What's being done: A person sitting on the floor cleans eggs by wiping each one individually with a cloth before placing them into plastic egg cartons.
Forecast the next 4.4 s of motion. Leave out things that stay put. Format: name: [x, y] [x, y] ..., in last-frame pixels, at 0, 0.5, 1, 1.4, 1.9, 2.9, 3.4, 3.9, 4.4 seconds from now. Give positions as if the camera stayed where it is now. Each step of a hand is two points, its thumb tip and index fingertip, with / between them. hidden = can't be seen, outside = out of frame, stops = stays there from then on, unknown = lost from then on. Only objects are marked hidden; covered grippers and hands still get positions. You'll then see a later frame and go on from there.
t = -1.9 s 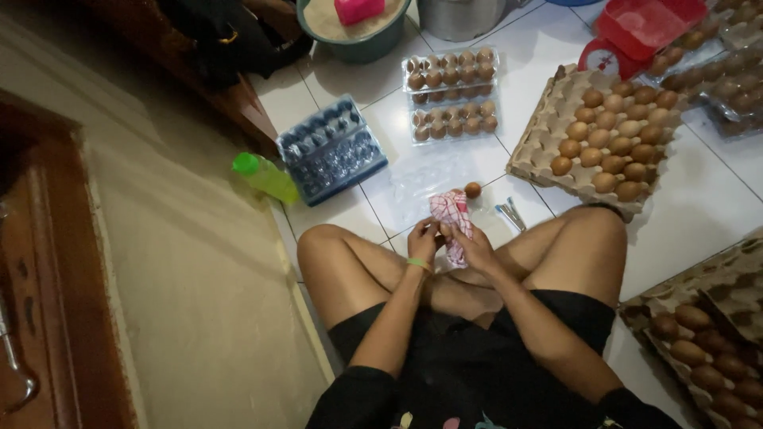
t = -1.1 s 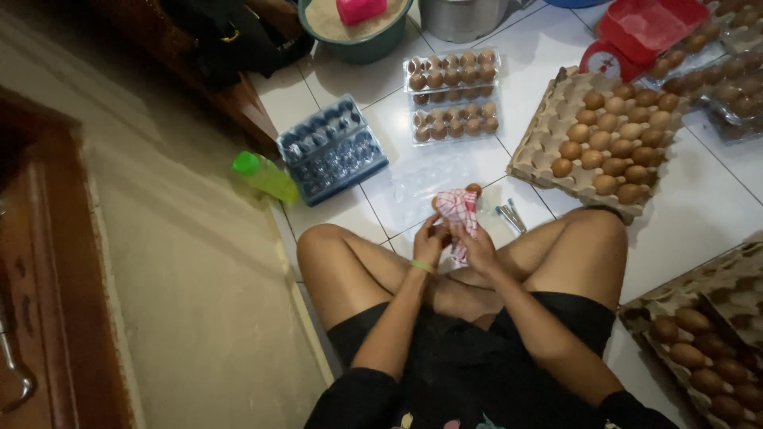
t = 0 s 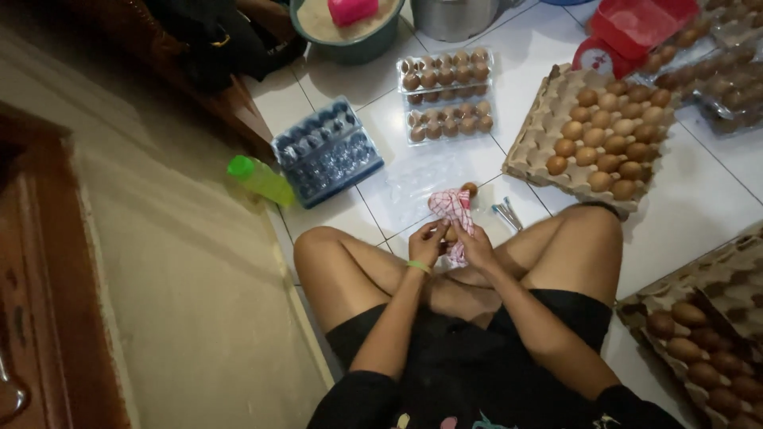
brown egg: [448, 234] [442, 227] [436, 227] [434, 226] [439, 230] [434, 224] [444, 226] [440, 220] [443, 228]
left hand: [449, 220]/[444, 220] [451, 226]/[440, 217] [429, 215]/[426, 210] [434, 218]/[424, 210] [445, 229]/[438, 219] [438, 220]/[430, 213] [453, 225]/[439, 212] [443, 222]/[433, 207] [451, 227]/[442, 213]

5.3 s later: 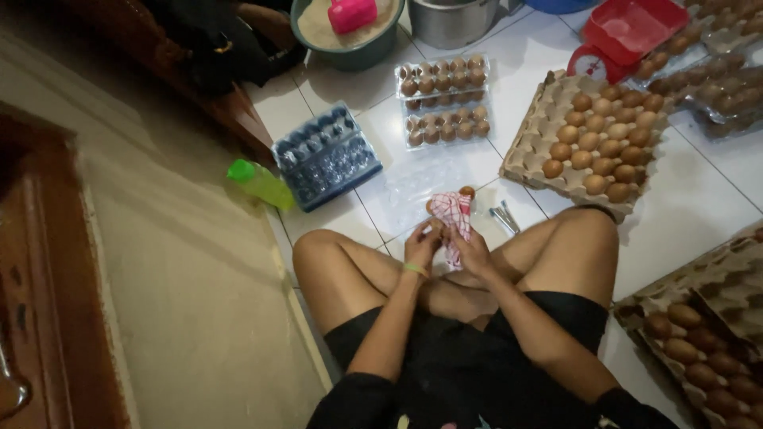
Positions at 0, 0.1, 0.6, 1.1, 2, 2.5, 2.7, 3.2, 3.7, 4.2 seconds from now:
brown egg: [436, 228] [433, 230] [444, 236] [434, 232] [442, 235] [445, 229] [432, 230] [439, 235] [442, 244] [441, 241]
left hand: [440, 225]/[434, 219] [436, 219]/[432, 215] [451, 235]/[446, 225] [431, 225]/[428, 213] [448, 230]/[444, 224] [454, 233]/[440, 220] [438, 224]/[426, 214] [438, 227]/[435, 220] [446, 230]/[445, 231] [438, 227]/[440, 228]

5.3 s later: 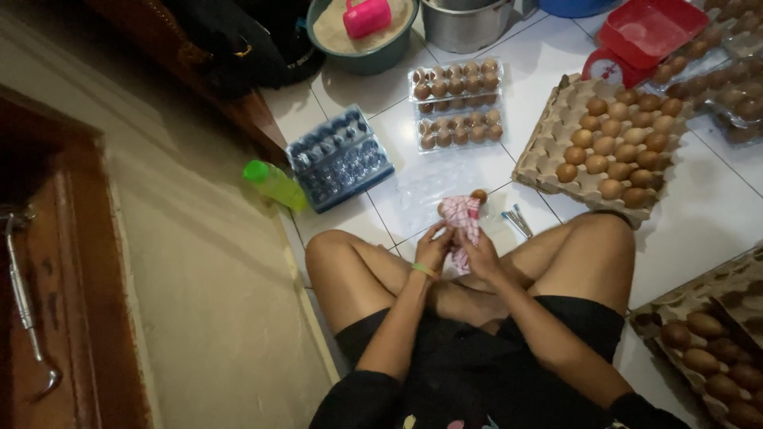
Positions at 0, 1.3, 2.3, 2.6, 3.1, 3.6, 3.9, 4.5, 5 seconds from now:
left hand: [453, 227]/[448, 220] [454, 232]/[445, 223] [453, 227]/[446, 226] [460, 234]/[457, 230] [445, 225]/[433, 227] [444, 225]/[440, 222] [442, 222]/[435, 220] [465, 238]/[456, 231] [455, 233]/[450, 229]
right hand: [458, 228]/[455, 234] [459, 226]/[456, 233] [457, 229]/[456, 243] [463, 227]/[461, 244] [455, 232]/[456, 248] [456, 228]/[458, 250] [452, 229]/[452, 247] [461, 225]/[461, 241] [463, 228]/[459, 244]

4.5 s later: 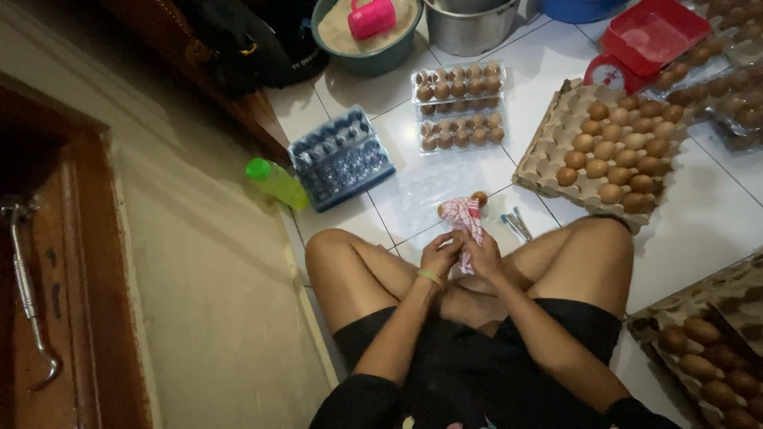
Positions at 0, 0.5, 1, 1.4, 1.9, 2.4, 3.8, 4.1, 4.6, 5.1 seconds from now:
left hand: [465, 238]/[457, 232] [456, 234]/[451, 229] [446, 227]/[430, 225] [447, 226]/[444, 222] [457, 235]/[445, 229] [447, 226]/[440, 220] [453, 227]/[446, 224] [459, 233]/[452, 227] [446, 228]/[440, 222] [464, 234]/[452, 222]

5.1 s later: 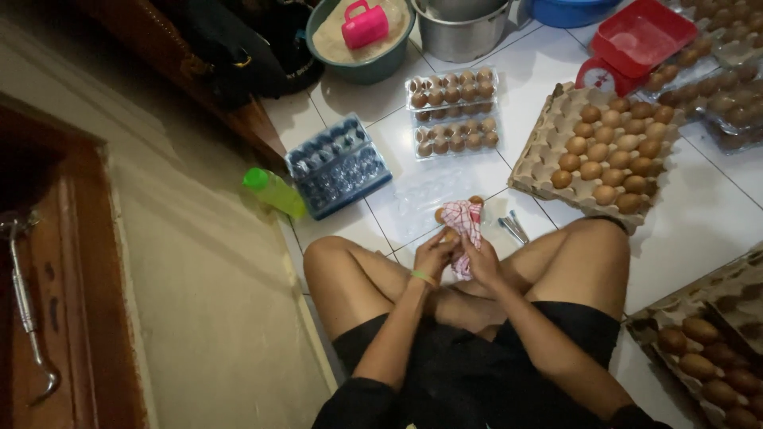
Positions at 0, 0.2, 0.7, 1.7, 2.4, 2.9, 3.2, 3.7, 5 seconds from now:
red and white checkered cloth: [463, 229] [461, 227] [460, 225] [558, 205] [525, 204] [518, 205] [519, 206] [469, 235] [454, 248]
brown egg: [451, 241] [449, 237] [454, 240] [395, 207] [416, 221] [417, 215] [419, 214] [421, 207] [421, 207]
left hand: [461, 238]/[449, 227] [444, 227]/[443, 219] [460, 242]/[453, 228] [407, 203]/[393, 198] [422, 227]/[420, 216] [422, 226]/[417, 205] [422, 222]/[414, 204] [467, 224]/[457, 225] [444, 240]/[413, 231]
right hand: [462, 230]/[457, 245] [457, 230]/[452, 244] [459, 228]/[457, 238] [577, 192]/[594, 193] [527, 198]/[531, 197] [521, 203]/[522, 204] [520, 203]/[524, 206] [467, 239]/[482, 238] [559, 187]/[570, 160]

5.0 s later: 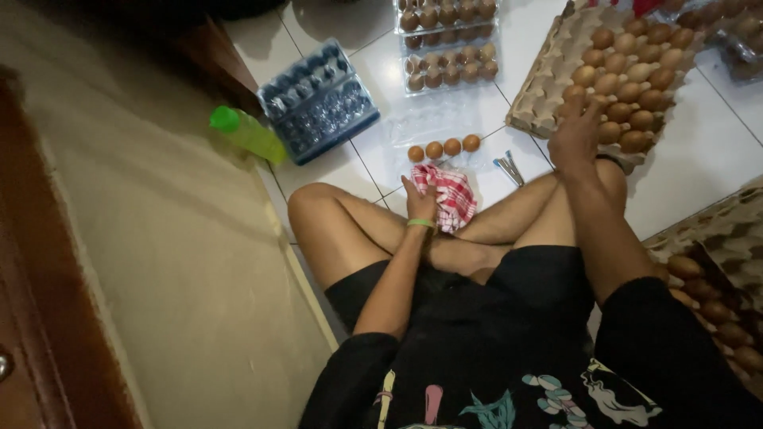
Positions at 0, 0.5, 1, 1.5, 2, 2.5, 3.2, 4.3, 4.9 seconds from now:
red and white checkered cloth: [446, 195] [447, 191] [445, 181] [425, 183] [443, 189] [462, 177] [454, 176] [454, 171] [448, 176]
brown egg: [564, 112] [456, 159] [422, 165] [414, 173] [438, 183] [425, 176] [440, 184] [441, 181] [432, 181]
left hand: [435, 187]/[402, 177] [429, 160]/[444, 154] [416, 156]/[423, 148] [427, 172]/[415, 163] [436, 173]/[435, 176] [436, 177]/[425, 160] [451, 187]/[435, 176] [438, 178]/[435, 161] [436, 179]/[428, 168]
right hand: [562, 126]/[577, 94] [451, 167]/[463, 147] [495, 152]/[464, 161] [408, 210]/[443, 140] [431, 203]/[436, 169] [460, 172]/[455, 177] [456, 171]/[442, 189] [455, 165]/[445, 176] [447, 170]/[440, 181]

